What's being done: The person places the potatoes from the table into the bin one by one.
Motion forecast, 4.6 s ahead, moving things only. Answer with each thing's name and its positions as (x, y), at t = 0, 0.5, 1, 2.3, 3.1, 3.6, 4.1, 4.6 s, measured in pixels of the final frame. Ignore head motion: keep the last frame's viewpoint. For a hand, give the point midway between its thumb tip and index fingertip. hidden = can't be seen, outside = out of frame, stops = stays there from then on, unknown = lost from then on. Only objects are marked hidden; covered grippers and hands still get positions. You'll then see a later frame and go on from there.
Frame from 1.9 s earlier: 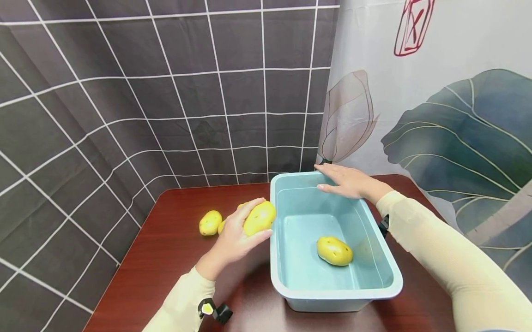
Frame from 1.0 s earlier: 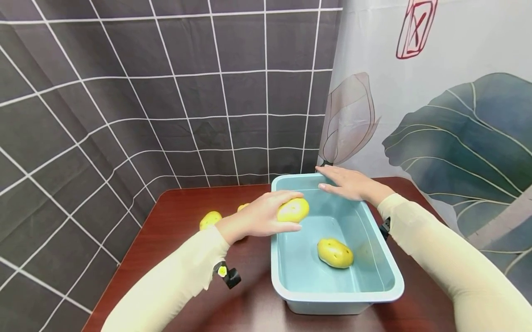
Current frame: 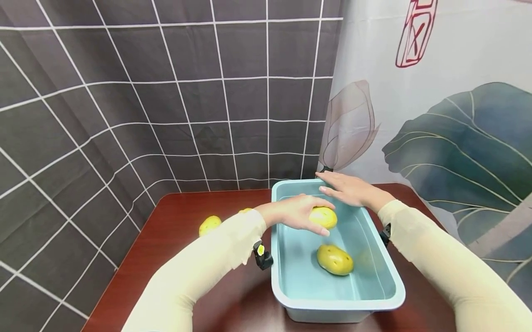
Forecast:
yellow potato: (322, 219) (337, 223) (338, 226) (334, 238) (324, 239) stops
left hand: (336, 223) (350, 227) (351, 231) (343, 244) unknown

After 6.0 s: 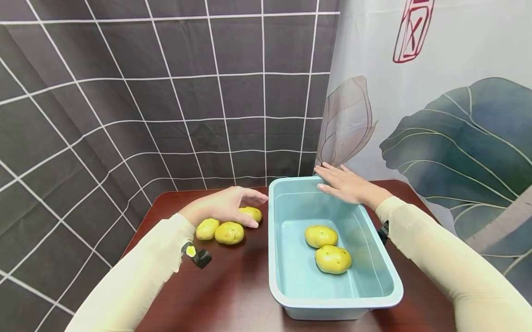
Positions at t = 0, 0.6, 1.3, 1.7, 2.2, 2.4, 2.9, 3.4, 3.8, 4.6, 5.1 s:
yellow potato: (229, 233) (229, 233) (231, 233) (232, 234) (233, 236) (234, 241) (234, 253) stops
left hand: (266, 213) (241, 219) (234, 231) (237, 235) (240, 238) (241, 242) (241, 255) (246, 256) (252, 254) stops

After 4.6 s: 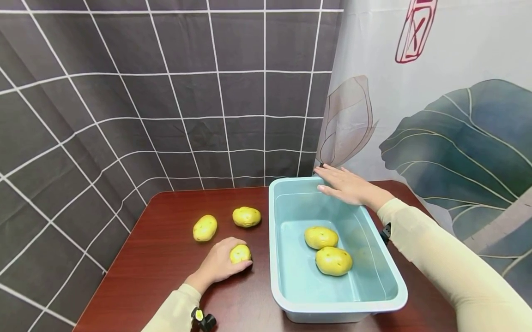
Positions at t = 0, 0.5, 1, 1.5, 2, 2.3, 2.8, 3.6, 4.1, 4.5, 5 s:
yellow potato: (239, 255) (238, 254) (238, 250) (237, 244) (240, 238) (242, 235) (249, 228) (284, 227) (318, 230) (335, 234) (338, 241)
left hand: (252, 256) (250, 254) (249, 249) (249, 242) (252, 236) (256, 232) (264, 226) (298, 228) (329, 233) (344, 237) (346, 245)

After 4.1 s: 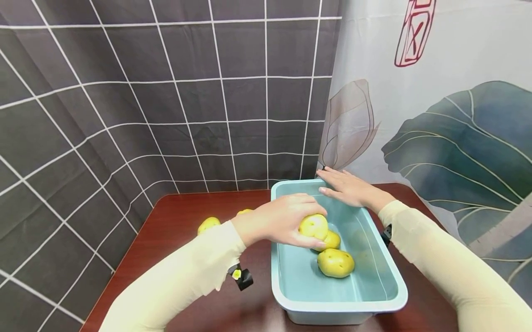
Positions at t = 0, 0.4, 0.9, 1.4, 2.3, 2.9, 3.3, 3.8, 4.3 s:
yellow potato: (313, 228) (329, 232) (334, 239) (340, 242) (350, 249) (348, 251) (330, 288) stops
left hand: (328, 233) (343, 237) (346, 246) (351, 252) (365, 259) (360, 261) (358, 261) (359, 259) (362, 257)

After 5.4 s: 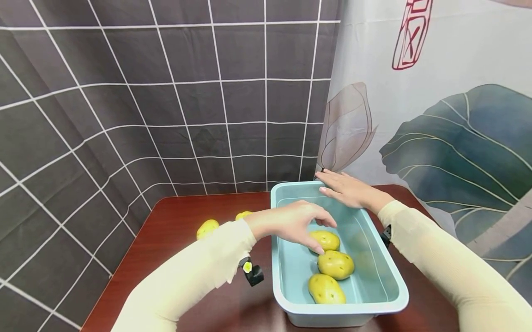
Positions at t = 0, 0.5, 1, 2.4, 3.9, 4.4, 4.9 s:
yellow potato: (208, 230) (208, 230) (208, 230) (208, 230) (214, 229) (213, 231) (216, 239)
left hand: (333, 240) (296, 222) (264, 213) (215, 225) (221, 229) (220, 230) (223, 237)

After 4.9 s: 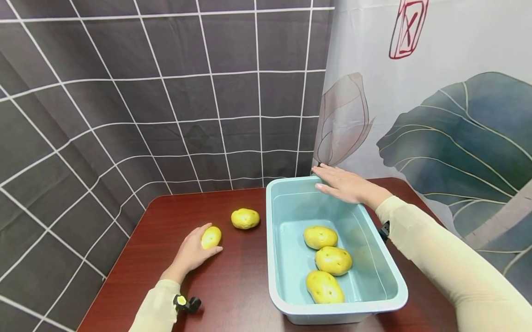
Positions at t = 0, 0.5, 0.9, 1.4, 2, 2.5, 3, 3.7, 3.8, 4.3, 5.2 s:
yellow potato: (210, 239) (211, 241) (211, 241) (212, 241) (211, 240) (213, 236) (218, 232) (223, 226) (226, 225) (245, 215) (277, 215)
left hand: (219, 236) (218, 239) (217, 241) (219, 240) (218, 238) (220, 234) (226, 231) (234, 225) (236, 224) (256, 216) (287, 216)

